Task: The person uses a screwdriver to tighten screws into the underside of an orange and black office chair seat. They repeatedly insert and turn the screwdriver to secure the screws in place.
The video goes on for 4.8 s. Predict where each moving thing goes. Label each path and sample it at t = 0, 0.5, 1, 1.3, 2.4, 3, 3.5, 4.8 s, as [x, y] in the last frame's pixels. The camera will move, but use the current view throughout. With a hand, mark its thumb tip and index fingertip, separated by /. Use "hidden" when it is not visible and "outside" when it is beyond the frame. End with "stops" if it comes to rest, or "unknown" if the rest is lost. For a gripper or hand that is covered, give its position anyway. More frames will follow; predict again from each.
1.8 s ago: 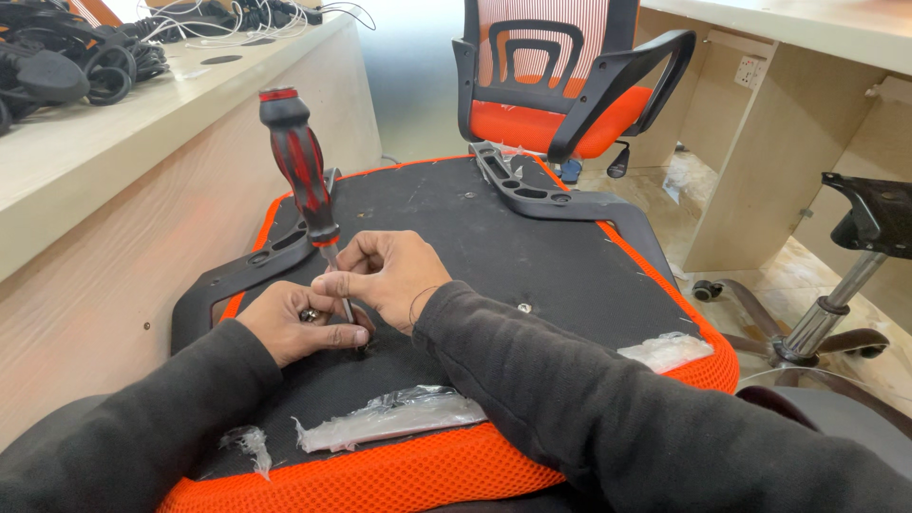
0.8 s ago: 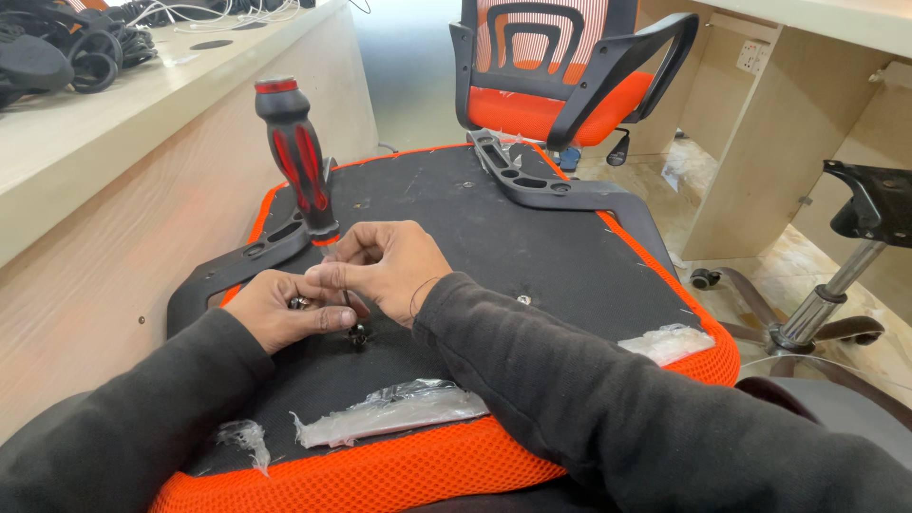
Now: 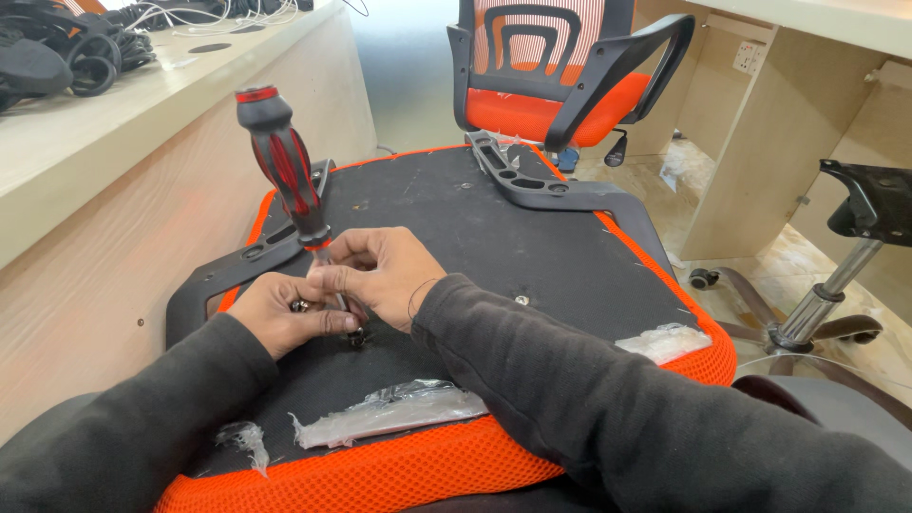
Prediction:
left hand: [349, 323]/[358, 317] [348, 323]/[358, 317] [348, 338]/[356, 323] [351, 341]/[356, 330] [362, 352]/[363, 328] [361, 352]/[366, 326] [362, 349]/[361, 331] [351, 339]/[358, 336]

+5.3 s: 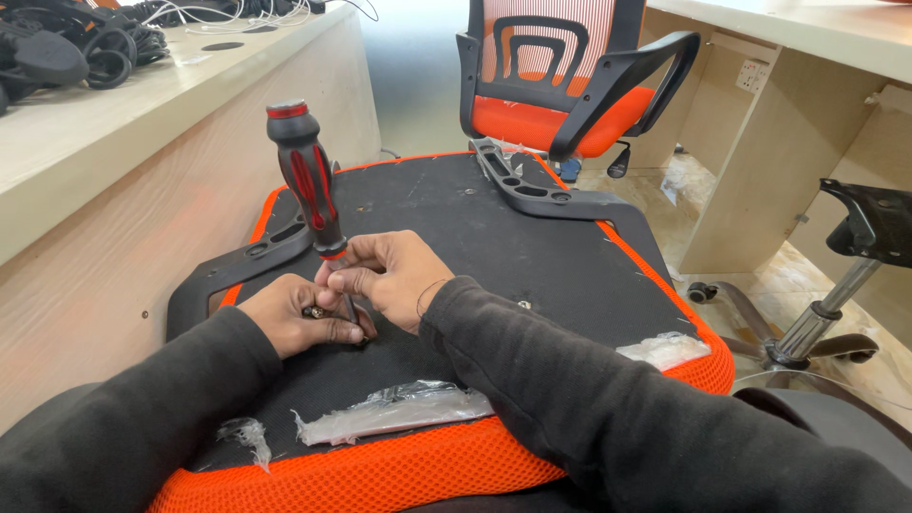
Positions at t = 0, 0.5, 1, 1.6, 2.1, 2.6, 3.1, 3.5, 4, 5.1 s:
red and black screwdriver: [321, 217] [327, 218] [329, 217] [304, 212] [359, 185] [550, 180] [541, 176] [532, 182] [515, 185] [525, 183]
handful of spare silver screws: [314, 312] [313, 306] [316, 304] [308, 308] [320, 309] [392, 287] [459, 267] hidden hidden hidden
left hand: [358, 338]/[364, 331] [351, 338]/[361, 324] [359, 334]/[364, 324] [351, 337]/[360, 330] [365, 343]/[375, 330] [515, 253]/[522, 273] [493, 262]/[504, 272] [487, 247]/[507, 263] [528, 289]/[529, 290] [544, 314]/[515, 304]
right hand: [332, 277]/[323, 275] [332, 287]/[339, 279] [343, 284]/[337, 275] [292, 223]/[287, 205] [348, 185]/[337, 175] [562, 147]/[531, 164] [548, 153]/[517, 161] [539, 159]/[511, 172] [525, 172]/[497, 182] [538, 186]/[510, 198]

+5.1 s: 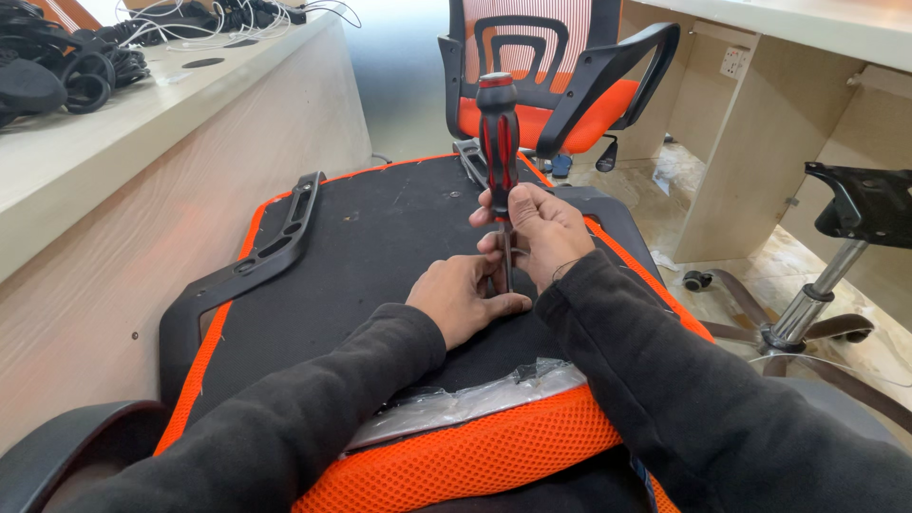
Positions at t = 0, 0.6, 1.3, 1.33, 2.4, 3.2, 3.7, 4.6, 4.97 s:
red and black screwdriver: [502, 182] [476, 193] [518, 179] [518, 179] [504, 180] [493, 184] [505, 180] stops
left hand: [527, 306]/[498, 299] [526, 303]/[493, 304] [524, 299]/[504, 298] [525, 299]/[502, 300] [529, 303]/[496, 292] [528, 303]/[501, 291] [523, 303]/[505, 296] [512, 283]/[517, 277] [514, 287]/[512, 279]
right hand: [513, 184]/[489, 197] [480, 205]/[486, 200] [524, 181]/[503, 191] [520, 183]/[503, 191] [515, 185]/[499, 193] [493, 205]/[502, 191] [496, 198]/[505, 187] [505, 189]/[500, 191] [498, 196]/[497, 187]

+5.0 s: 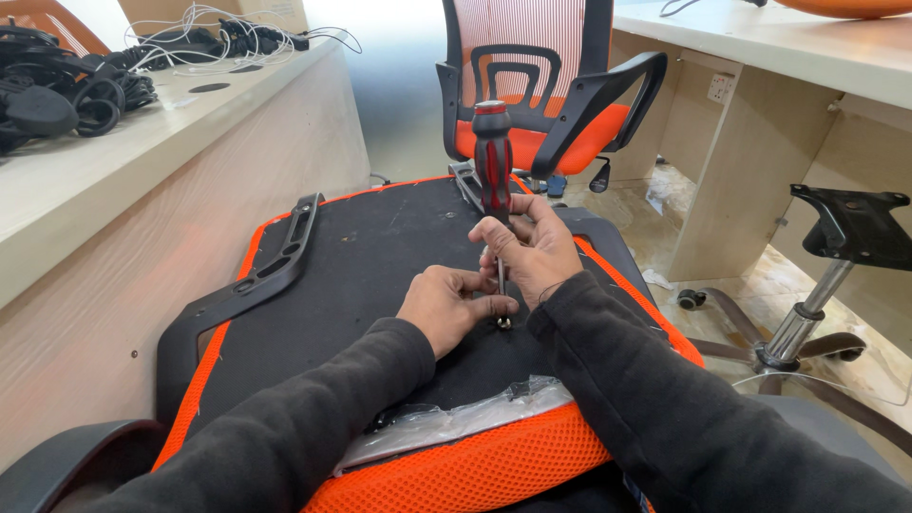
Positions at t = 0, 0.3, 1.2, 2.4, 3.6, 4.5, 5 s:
left hand: [510, 307]/[507, 299] [508, 299]/[511, 296] [516, 318]/[508, 316] [521, 323]/[497, 321] [522, 324]/[499, 318] stops

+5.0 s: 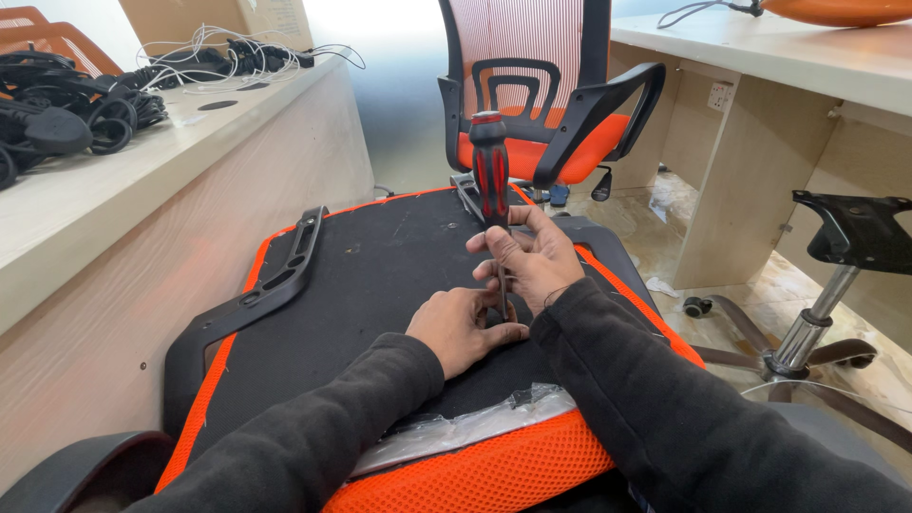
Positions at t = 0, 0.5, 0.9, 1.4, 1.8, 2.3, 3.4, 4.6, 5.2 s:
left hand: [526, 333]/[505, 322] [525, 336]/[505, 328] [517, 322]/[510, 312] [508, 317]/[509, 313] [510, 320]/[508, 316] [512, 317]/[513, 316] [515, 325]/[496, 319] [520, 335]/[505, 328] [522, 336]/[503, 330]
right hand: [492, 228]/[494, 220] [494, 228]/[492, 218] [489, 235]/[492, 221] [492, 230]/[491, 222] [497, 227]/[487, 228] [495, 229]/[496, 220] [479, 274]/[484, 263] [491, 270]/[499, 263] [494, 267]/[491, 259]

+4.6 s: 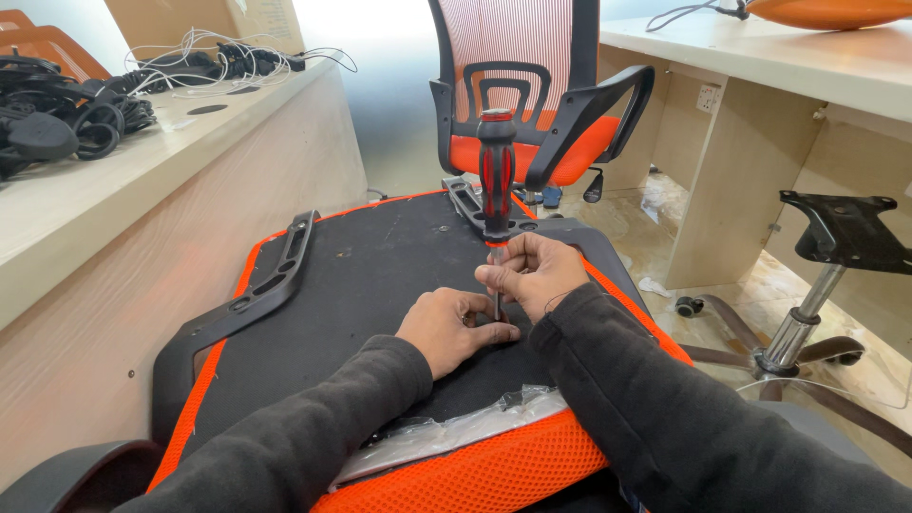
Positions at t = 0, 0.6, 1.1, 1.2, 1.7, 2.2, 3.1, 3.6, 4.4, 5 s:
red and black screwdriver: [496, 217] [492, 215] [486, 216] [482, 217] [493, 213] [483, 218] [465, 235] [463, 246] [469, 250] [469, 251]
left hand: [513, 336]/[499, 328] [516, 337]/[497, 331] [516, 335]/[504, 328] [517, 334]/[505, 328] [517, 333]/[502, 328] [509, 325]/[501, 326] [462, 273]/[450, 316] [461, 279]/[450, 320] [461, 285]/[446, 324] [461, 287]/[448, 320]
right hand: [484, 271]/[492, 264] [487, 268]/[484, 260] [486, 269]/[481, 263] [485, 267]/[477, 262] [487, 266]/[484, 257] [489, 267]/[486, 258] [475, 326]/[492, 316] [489, 313]/[474, 317] [489, 335]/[501, 328] [494, 343]/[477, 337]

